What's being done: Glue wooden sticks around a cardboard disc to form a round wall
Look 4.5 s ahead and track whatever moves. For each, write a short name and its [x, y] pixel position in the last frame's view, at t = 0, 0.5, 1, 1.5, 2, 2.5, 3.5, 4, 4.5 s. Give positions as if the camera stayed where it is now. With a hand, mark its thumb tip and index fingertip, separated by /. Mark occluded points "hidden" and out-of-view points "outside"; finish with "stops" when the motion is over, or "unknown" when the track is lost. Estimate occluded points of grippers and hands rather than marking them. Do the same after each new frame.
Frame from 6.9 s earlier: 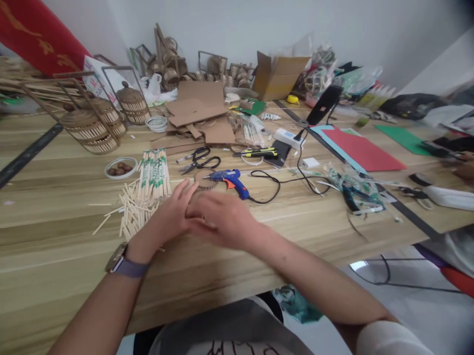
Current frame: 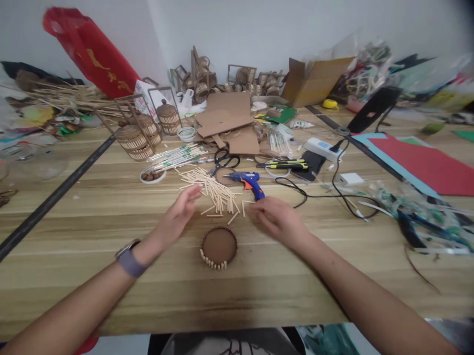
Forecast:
cardboard disc with stick wall: [218, 248] [215, 243] [218, 243] [214, 235] [222, 249] [226, 264] [210, 219] [202, 218] [202, 218]
blue hot glue gun: [249, 181] [249, 181] [249, 181] [247, 180] [255, 172] [220, 199] [257, 212] [263, 208] [262, 208]
left hand: [193, 202]/[200, 186] [216, 262]/[207, 212] [218, 253]/[219, 217] [216, 249]/[208, 206] [220, 265]/[221, 221] [226, 289]/[233, 242] [215, 229]/[199, 190] unknown
right hand: [257, 211]/[248, 211] [260, 198]/[253, 200] [264, 193]/[259, 194] [255, 189]/[259, 191] [260, 185]/[263, 187] [225, 219]/[220, 212] [248, 226]/[250, 222] [253, 219]/[257, 219] unknown

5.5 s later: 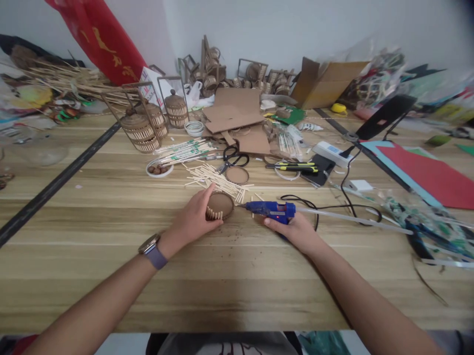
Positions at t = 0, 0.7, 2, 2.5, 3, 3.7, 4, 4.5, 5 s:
cardboard disc with stick wall: [220, 206] [217, 214] stops
blue hot glue gun: [273, 210] [264, 223] [257, 233] [257, 233] [257, 233] [259, 230] [285, 189] [280, 183] [280, 183]
left hand: [219, 221]/[216, 183] [218, 231]/[213, 187] [219, 230]/[213, 188] unknown
right hand: [262, 220]/[258, 214] [251, 234]/[259, 233] [246, 240]/[256, 243] [245, 240]/[256, 243] [245, 240]/[255, 243] [247, 234]/[255, 236] [280, 193]/[276, 197] [281, 199]/[280, 201] [265, 200]/[258, 189]

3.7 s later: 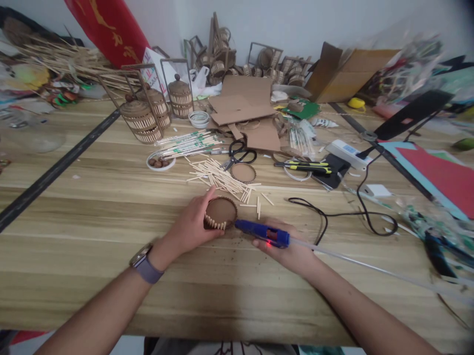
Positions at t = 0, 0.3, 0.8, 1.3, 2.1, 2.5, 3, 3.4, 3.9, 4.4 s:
blue hot glue gun: [266, 235] [297, 192] [291, 185] stops
short wooden stick: [267, 199] [267, 199] [267, 199] [266, 197] [231, 231] [230, 229] stops
left hand: [221, 231]/[215, 185] [220, 230]/[216, 185] [219, 230]/[217, 186] [221, 233]/[221, 188] [224, 235]/[222, 188] [224, 234]/[222, 188] [225, 235]/[223, 189] [225, 237]/[224, 189] [224, 237]/[219, 187] [225, 231]/[218, 185]
right hand: [252, 238]/[260, 240] [291, 196]/[285, 199] [290, 201]/[288, 203] [271, 200]/[264, 188] [233, 229]/[230, 232] [231, 229]/[229, 232] [231, 228]/[229, 233] [230, 229]/[229, 233] [288, 186]/[288, 186] [286, 190]/[295, 188]

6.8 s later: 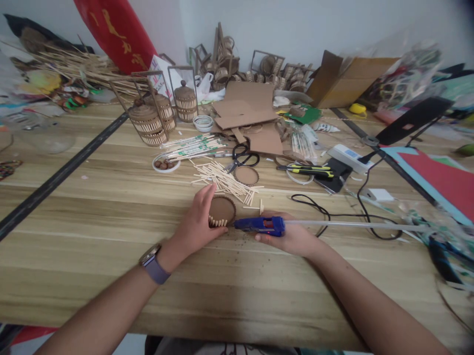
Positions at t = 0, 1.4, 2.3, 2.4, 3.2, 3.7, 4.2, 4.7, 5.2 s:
cardboard disc with stick wall: [221, 212] [221, 212] [222, 213] [222, 214] [229, 220] stops
blue hot glue gun: [263, 226] [261, 227] [283, 180] stops
short wooden stick: [226, 223] [226, 223] [225, 224] [226, 225] [232, 233] stops
short wooden stick: [261, 207] [261, 207] [262, 215] [263, 217] [250, 228] [234, 234] stops
left hand: [224, 227]/[217, 182] [224, 227]/[217, 183] [224, 228]/[219, 184] [225, 229]/[219, 185] [230, 237]/[228, 192] [230, 235]/[230, 192] [232, 235]/[230, 192] [232, 235]/[231, 192] [233, 231]/[233, 193]
right hand: [253, 236]/[257, 234] [253, 234]/[256, 232] [268, 212]/[255, 211] [267, 214]/[255, 214] [251, 226]/[254, 226] [238, 232]/[238, 235] stops

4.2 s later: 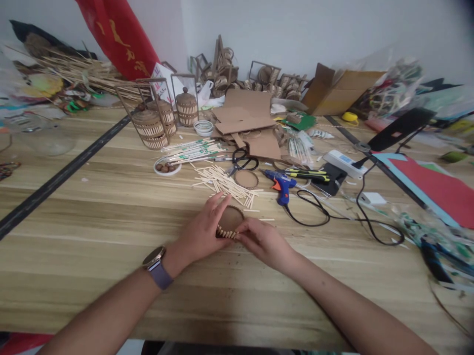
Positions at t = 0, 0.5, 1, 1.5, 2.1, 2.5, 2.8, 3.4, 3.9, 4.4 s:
blue hot glue gun: [282, 184] [282, 184] [282, 184] [282, 183] [300, 176] [279, 216] [274, 219] [272, 225] [267, 232] [265, 234]
short wooden stick: [233, 235] [233, 234] [232, 235] [233, 236] [230, 232] [226, 229] stops
short wooden stick: [236, 235] [236, 234] [235, 235] [236, 235] [233, 232] [229, 229] stops
left hand: [233, 238]/[231, 195] [232, 238]/[232, 195] [234, 234]/[234, 195] [230, 236]/[231, 196] [229, 235]/[228, 193] [226, 230]/[224, 189] stops
right hand: [238, 234]/[237, 238] [239, 234]/[237, 238] [236, 236]/[235, 237] [279, 191]/[285, 197] [295, 193]/[295, 189] [266, 233]/[263, 229] [263, 235]/[259, 231] [261, 237]/[257, 234] [257, 242]/[259, 238] [256, 244]/[256, 237]

